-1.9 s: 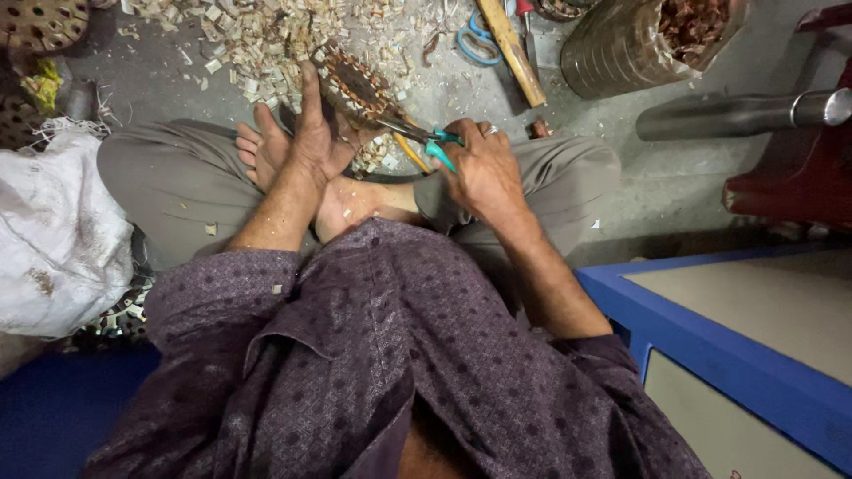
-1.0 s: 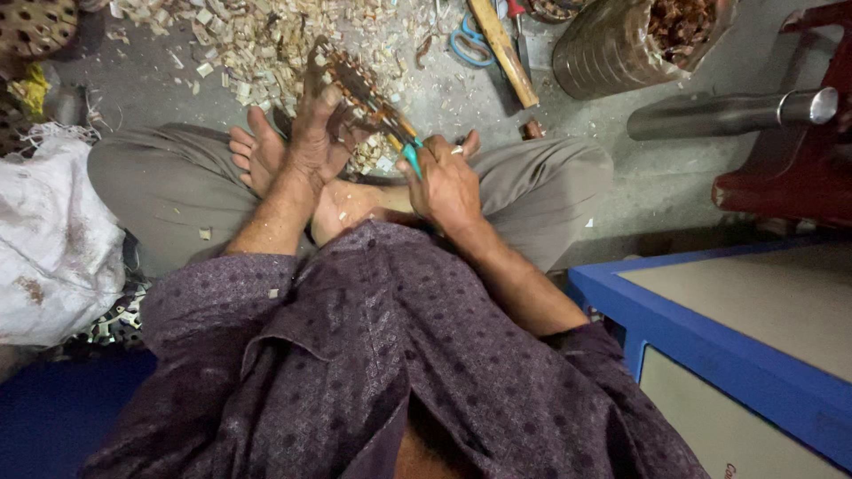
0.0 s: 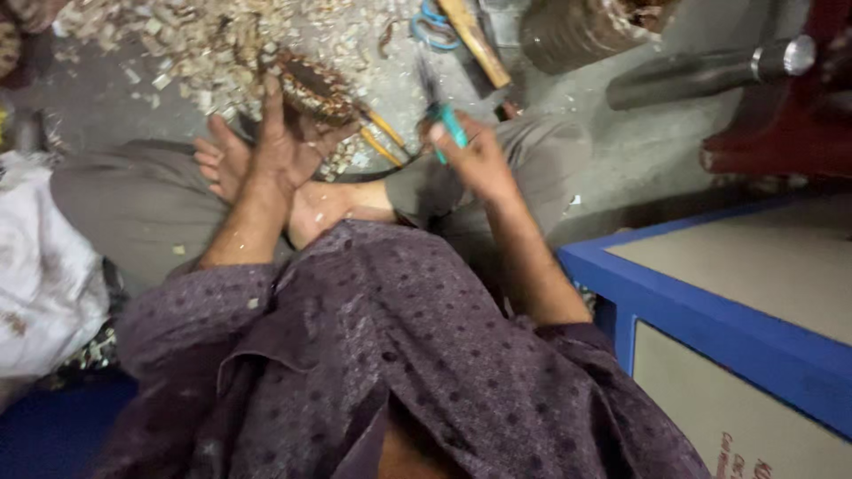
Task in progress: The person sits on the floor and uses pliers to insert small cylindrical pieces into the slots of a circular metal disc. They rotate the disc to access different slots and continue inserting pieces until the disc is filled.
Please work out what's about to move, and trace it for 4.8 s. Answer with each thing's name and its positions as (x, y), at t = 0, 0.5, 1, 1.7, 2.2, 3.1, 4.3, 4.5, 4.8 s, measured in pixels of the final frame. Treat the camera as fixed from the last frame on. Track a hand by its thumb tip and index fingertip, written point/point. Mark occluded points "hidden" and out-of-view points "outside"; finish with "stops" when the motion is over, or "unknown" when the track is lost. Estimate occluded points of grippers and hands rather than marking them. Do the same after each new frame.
circular slotted metal disc (stator): (310, 87) (314, 90) (309, 88) (317, 93) (315, 90) (310, 92) (314, 104) stops
teal-handled needle-nose pliers: (442, 117) (391, 143) (384, 153) (421, 153) (511, 79) (384, 159) (514, 63) (452, 86) (443, 73)
left hand: (270, 85)/(320, 72) (272, 90)/(323, 79) (286, 101)/(285, 69) (257, 96)/(318, 72) (263, 79)/(314, 66) (277, 91)/(301, 73) (270, 85)/(308, 69) (265, 79)/(323, 76) (304, 88)/(298, 79)
right hand: (437, 131)/(428, 131) (399, 165)/(402, 150) (381, 170)/(388, 160) (446, 152)/(423, 168) (526, 77)/(501, 76) (379, 175)/(391, 175) (537, 53)/(508, 58) (445, 101)/(457, 103) (387, 110)/(384, 93)

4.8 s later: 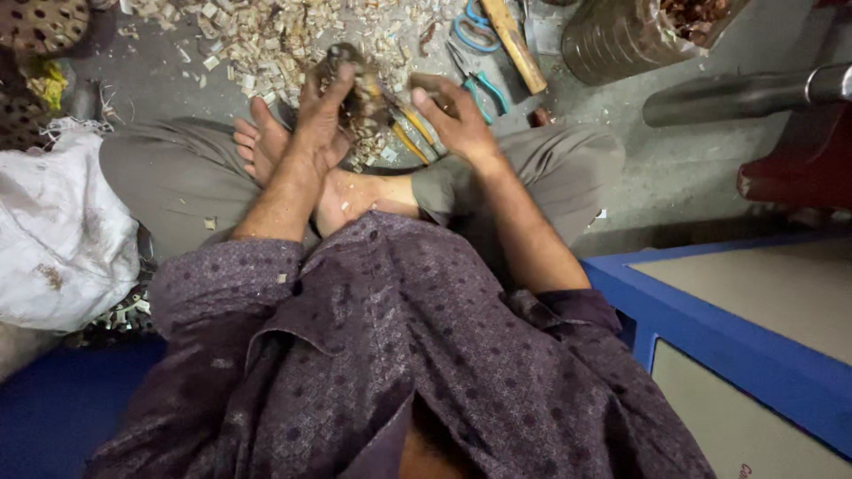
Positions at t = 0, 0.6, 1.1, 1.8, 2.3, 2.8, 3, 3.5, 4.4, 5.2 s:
circular slotted metal disc (stator): (349, 88) (367, 58) (365, 15) (370, 23) outside outside outside outside outside outside
yellow-handled pliers: (406, 125) (406, 125) (406, 125) (406, 125) (409, 90) (416, 63) (403, 62) (385, 36) (384, 35) (393, 37)
left hand: (345, 72)/(338, 63) (365, 69)/(345, 26) (360, 47)/outside (371, 49)/(366, 3) (340, 27)/outside (340, 4)/outside outside outside (345, 29)/outside (347, 10)/outside
right hand: (422, 101)/(421, 85) (414, 116)/(421, 99) (367, 39)/(379, 40) (400, 66)/(392, 68) (414, 113)/(427, 95) (409, 95)/(420, 89) (398, 91)/(415, 100) (379, 70)/(377, 49) (364, 57)/(392, 60) (389, 69)/(391, 54)

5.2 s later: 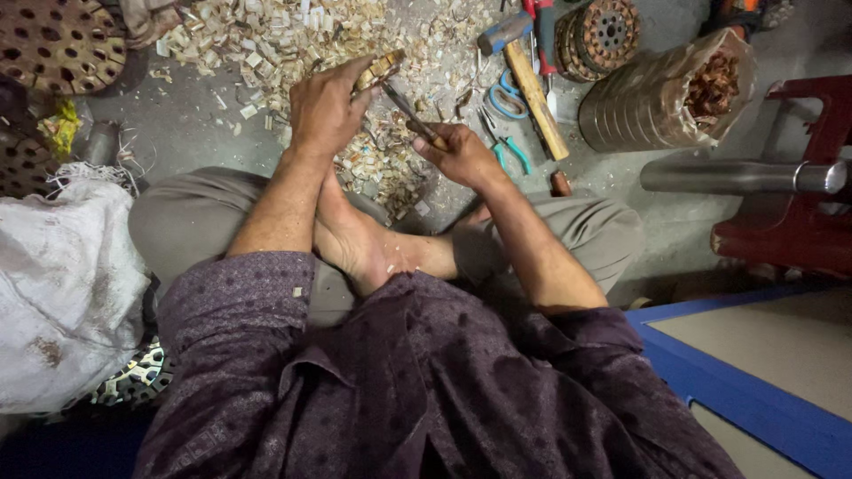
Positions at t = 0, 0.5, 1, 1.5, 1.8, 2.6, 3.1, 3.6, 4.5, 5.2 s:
circular slotted metal disc (stator): (377, 72) (380, 77) (369, 77) (374, 81) (377, 84) (374, 78) (371, 81) (377, 82) stops
left hand: (379, 94)/(370, 55) (378, 101)/(374, 57) (372, 105)/(365, 57) (370, 99)/(366, 65) (374, 106)/(369, 69) (374, 100)/(370, 59) (371, 101)/(362, 64) (373, 103)/(370, 68) (386, 108)/(380, 69) (376, 108)/(369, 72)
right hand: (413, 147)/(413, 132) (408, 139)/(424, 120) (398, 138)/(423, 132) (412, 155)/(410, 145) (412, 156)/(410, 145) (398, 137)/(422, 134) (423, 152)/(424, 157) (426, 160)/(431, 161) (396, 144)/(421, 146) (414, 165)/(409, 152)

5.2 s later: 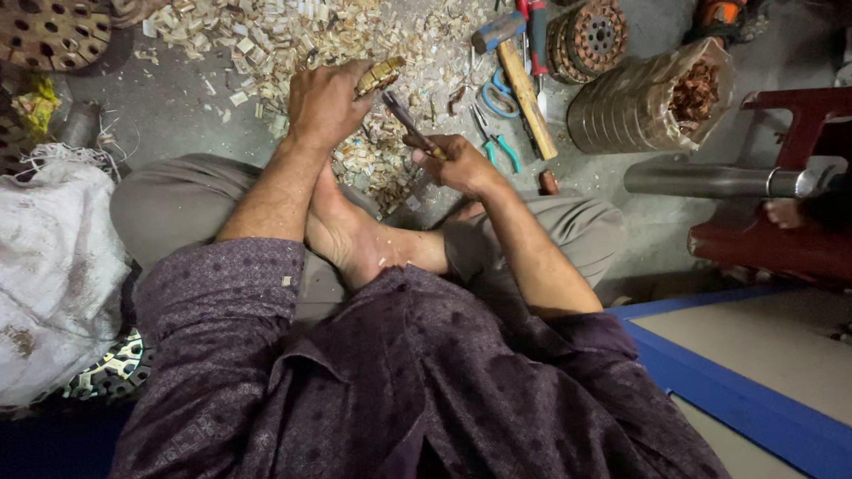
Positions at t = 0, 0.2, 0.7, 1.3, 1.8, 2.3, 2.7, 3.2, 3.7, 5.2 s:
right hand: (412, 158)/(407, 145) (410, 155)/(407, 140) (401, 143)/(414, 144) (421, 149)/(430, 134) (415, 143)/(419, 152) (419, 152)/(416, 135) (420, 146)/(417, 128) (400, 146)/(420, 145) (407, 140)/(432, 145) (399, 137)/(422, 142)

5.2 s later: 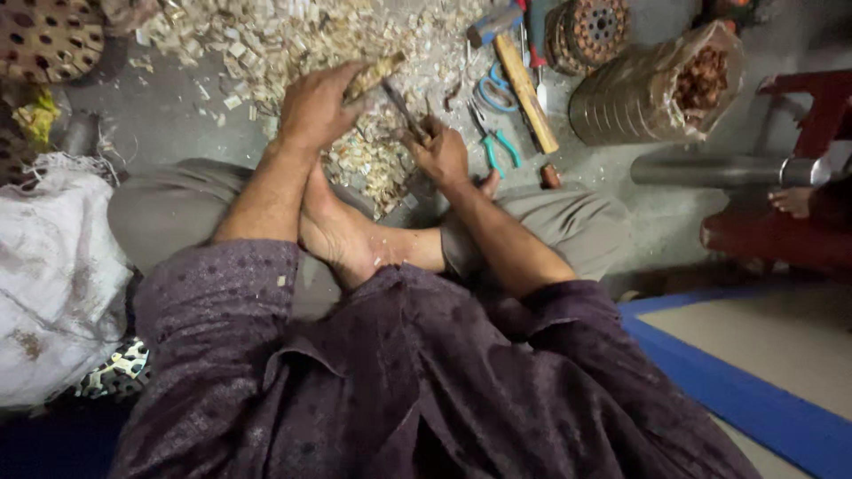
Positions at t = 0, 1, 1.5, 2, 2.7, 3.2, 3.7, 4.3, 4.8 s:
right hand: (398, 132)/(422, 137) (410, 143)/(405, 134) (395, 137)/(418, 146) (409, 140)/(435, 137) (414, 144)/(426, 148) (398, 147)/(410, 151) (401, 147)/(426, 146) (412, 151)/(410, 146) (402, 139)/(417, 118)

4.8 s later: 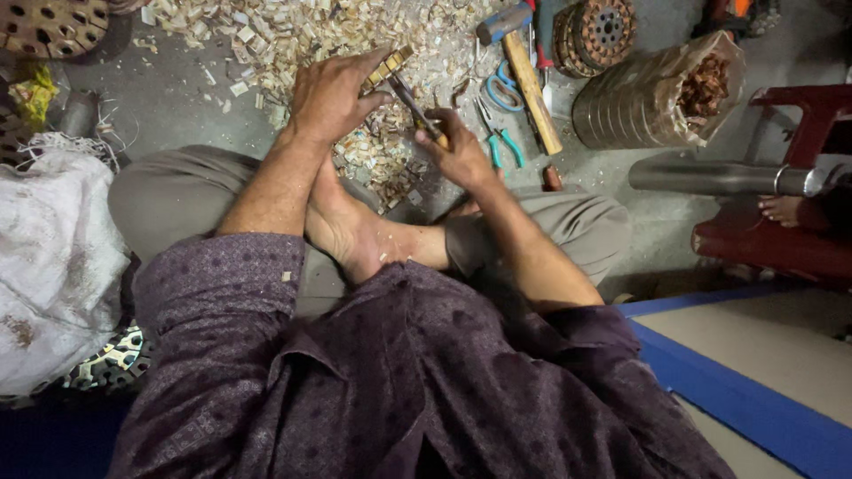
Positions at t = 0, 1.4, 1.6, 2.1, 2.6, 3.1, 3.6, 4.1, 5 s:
left hand: (391, 103)/(387, 45) (381, 90)/(382, 43) (382, 87)/(383, 41) (385, 92)/(381, 46) (381, 91)/(382, 48) (381, 85)/(374, 45) (385, 91)/(383, 45) stops
right hand: (414, 133)/(430, 111) (423, 134)/(434, 151) (426, 130)/(435, 134) (426, 136)/(434, 116) (400, 137)/(423, 139) (416, 128)/(432, 141) (419, 142)/(415, 136) (405, 124)/(422, 118) (422, 129)/(443, 123)

